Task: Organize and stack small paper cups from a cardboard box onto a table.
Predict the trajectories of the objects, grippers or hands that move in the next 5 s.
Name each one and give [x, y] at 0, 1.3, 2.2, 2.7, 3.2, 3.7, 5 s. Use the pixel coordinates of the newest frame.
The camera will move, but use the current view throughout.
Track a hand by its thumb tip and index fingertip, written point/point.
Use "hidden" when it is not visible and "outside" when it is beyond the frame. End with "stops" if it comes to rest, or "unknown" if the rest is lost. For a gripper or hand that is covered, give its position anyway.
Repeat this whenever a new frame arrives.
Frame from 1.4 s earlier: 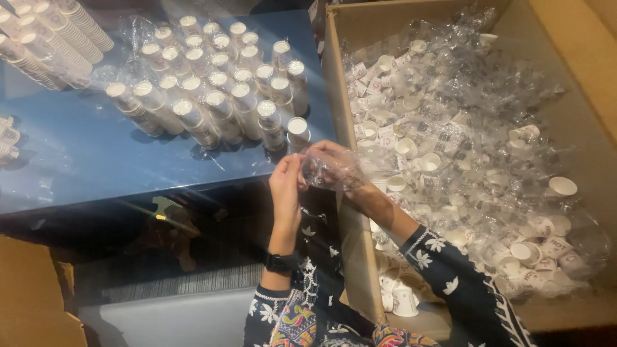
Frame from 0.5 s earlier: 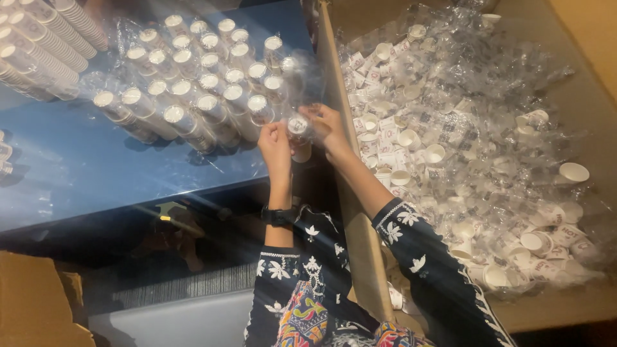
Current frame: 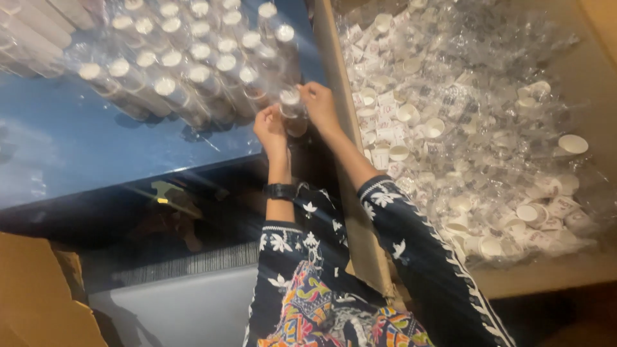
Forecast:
tall stack of white paper cups: [293, 113] [251, 210] [269, 188] [302, 223] [327, 230] [264, 227] [270, 214]
clear plastic sleeve: [284, 89] [265, 245] [271, 196] [305, 229] [320, 221] [252, 213] [270, 210]
left hand: [276, 103]/[276, 106] [210, 159]/[209, 166] [238, 179]/[251, 164] [268, 223]/[269, 218] [298, 249]/[272, 184] [259, 207]/[273, 199] [294, 225]/[253, 187]
right hand: [301, 92]/[298, 96] [250, 116]/[255, 127] [290, 168]/[300, 158] [324, 230]/[323, 211] [332, 256]/[343, 232] [301, 277]/[280, 257] [273, 229]/[269, 191]

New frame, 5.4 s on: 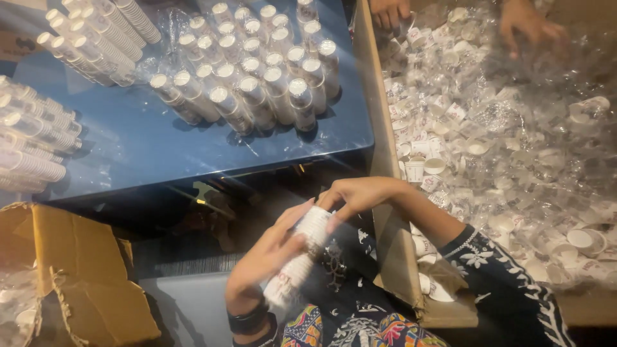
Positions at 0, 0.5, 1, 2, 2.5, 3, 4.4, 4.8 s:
tall stack of white paper cups: [298, 256] [259, 187] [189, 146] [238, 117] stops
clear plastic sleeve: [298, 256] [255, 187] [189, 146] [238, 117] stops
short stack of red-printed paper cups: hidden hidden hidden hidden hidden hidden [419, 168] [432, 152]
left hand: [302, 239]/[306, 207] [298, 191]/[288, 168] [215, 142]/[210, 147] [276, 151]/[268, 138] unknown
right hand: [333, 234]/[320, 226] [299, 188]/[299, 183] [295, 197]/[294, 198] [439, 167]/[435, 165] [411, 199]/[403, 187] [431, 169]/[429, 158] [422, 175]/[427, 175] [437, 156]/[439, 156]

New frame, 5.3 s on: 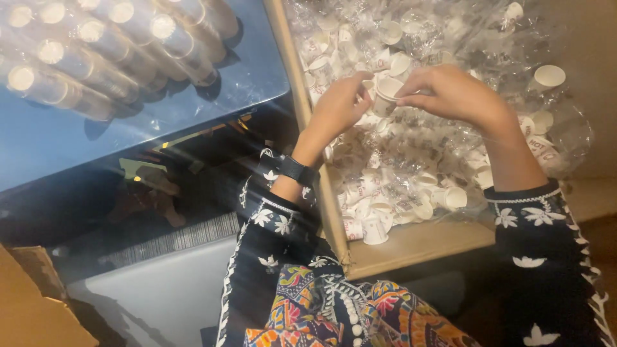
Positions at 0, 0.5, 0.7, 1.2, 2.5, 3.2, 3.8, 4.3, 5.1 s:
short stack of red-printed paper cups: [385, 96] [380, 108] [389, 116] [393, 113] [368, 104] [378, 64] [345, 55] [352, 60] [342, 49]
few nested white paper cups: hidden hidden hidden hidden hidden hidden hidden [371, 98] [371, 81]
left hand: [377, 111]/[376, 77] [386, 123]/[376, 80] [397, 136]/[388, 87] [401, 141]/[402, 98] [376, 111]/[372, 91] [375, 70]/[378, 42] [365, 52]/[347, 35] [371, 57]/[350, 41] [340, 33]/[336, 42]
right hand: [398, 106]/[398, 100] [422, 45]/[409, 54] [408, 56]/[413, 46] [393, 71]/[405, 53] [344, 134]/[348, 122] [368, 87]/[380, 48] [359, 110]/[354, 80] [372, 94]/[379, 89] [368, 99]/[375, 70]

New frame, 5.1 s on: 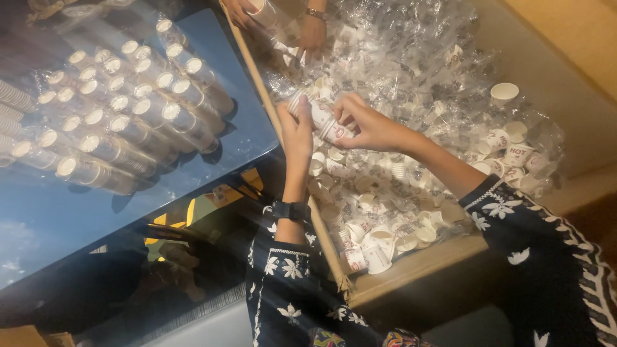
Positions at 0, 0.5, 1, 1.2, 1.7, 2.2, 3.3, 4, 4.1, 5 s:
short stack of red-printed paper cups: [307, 109] [334, 111] [334, 132] [343, 132] [343, 132] [339, 131] [339, 129] [339, 128] [338, 124] [342, 128]
left hand: [301, 98]/[301, 104] [340, 118]/[327, 116] [348, 142]/[329, 128] [354, 142]/[335, 130] [354, 141]/[336, 133] [350, 141]/[331, 131] [345, 143]/[335, 119] [346, 141]/[335, 119] [345, 141]/[333, 116] [343, 138]/[332, 122]
right hand: [337, 147]/[337, 122] [342, 111]/[350, 93] [360, 151]/[359, 161] [355, 189]/[350, 186] [342, 177]/[324, 172] [360, 170]/[357, 162] [358, 127]/[352, 134] [347, 155]/[347, 153] [353, 134]/[348, 115] [353, 143]/[354, 126]

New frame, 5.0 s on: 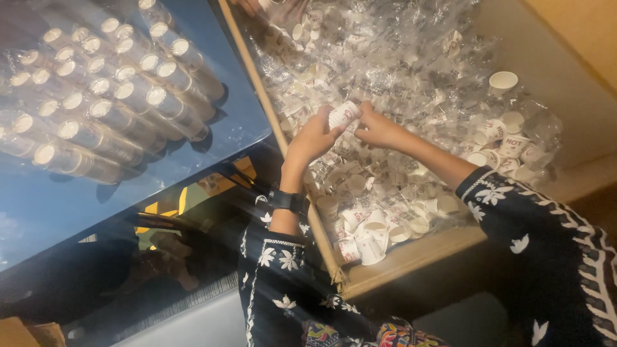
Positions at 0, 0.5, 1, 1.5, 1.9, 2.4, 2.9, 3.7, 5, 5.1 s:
white paper cup with red print: hidden hidden hidden hidden [388, 80] [348, 112] hidden hidden hidden hidden
white paper cup with red print: hidden hidden hidden hidden hidden hidden hidden hidden [374, 93] [359, 112]
left hand: [343, 126]/[332, 110] [345, 124]/[333, 105] [344, 126]/[333, 106] [343, 126]/[333, 107] [342, 125]/[332, 105] [345, 133]/[333, 106] [347, 132]/[337, 107] [346, 133]/[338, 108] [352, 135]/[345, 105] [352, 137]/[346, 109]
right hand: [353, 132]/[354, 114] [366, 163]/[369, 158] [354, 186]/[358, 178] [358, 193]/[343, 183] [382, 85]/[399, 64] [354, 112]/[348, 101] [360, 138]/[351, 128] [380, 151]/[374, 148] [369, 90]/[382, 95] [350, 112]/[361, 109]

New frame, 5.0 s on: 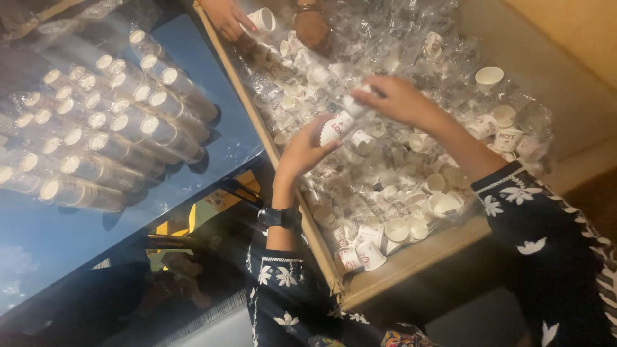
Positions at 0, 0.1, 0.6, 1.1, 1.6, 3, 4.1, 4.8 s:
white paper cup with red print: [359, 101] [346, 121] [339, 123] hidden hidden hidden hidden hidden
white paper cup with red print: hidden hidden hidden [362, 140] [368, 98] [338, 120] hidden hidden
left hand: [341, 144]/[332, 116] [341, 146]/[333, 119] [341, 142]/[329, 113] [344, 142]/[329, 126] [345, 143]/[331, 128] [340, 143]/[325, 119] [340, 143]/[326, 119] [343, 144]/[326, 125]
right hand: [354, 99]/[368, 102] [337, 122]/[349, 118] [333, 122]/[335, 128] [358, 150]/[363, 128] [359, 104]/[366, 95] [350, 104]/[346, 108] [378, 184]/[366, 180] [381, 52]/[393, 41]

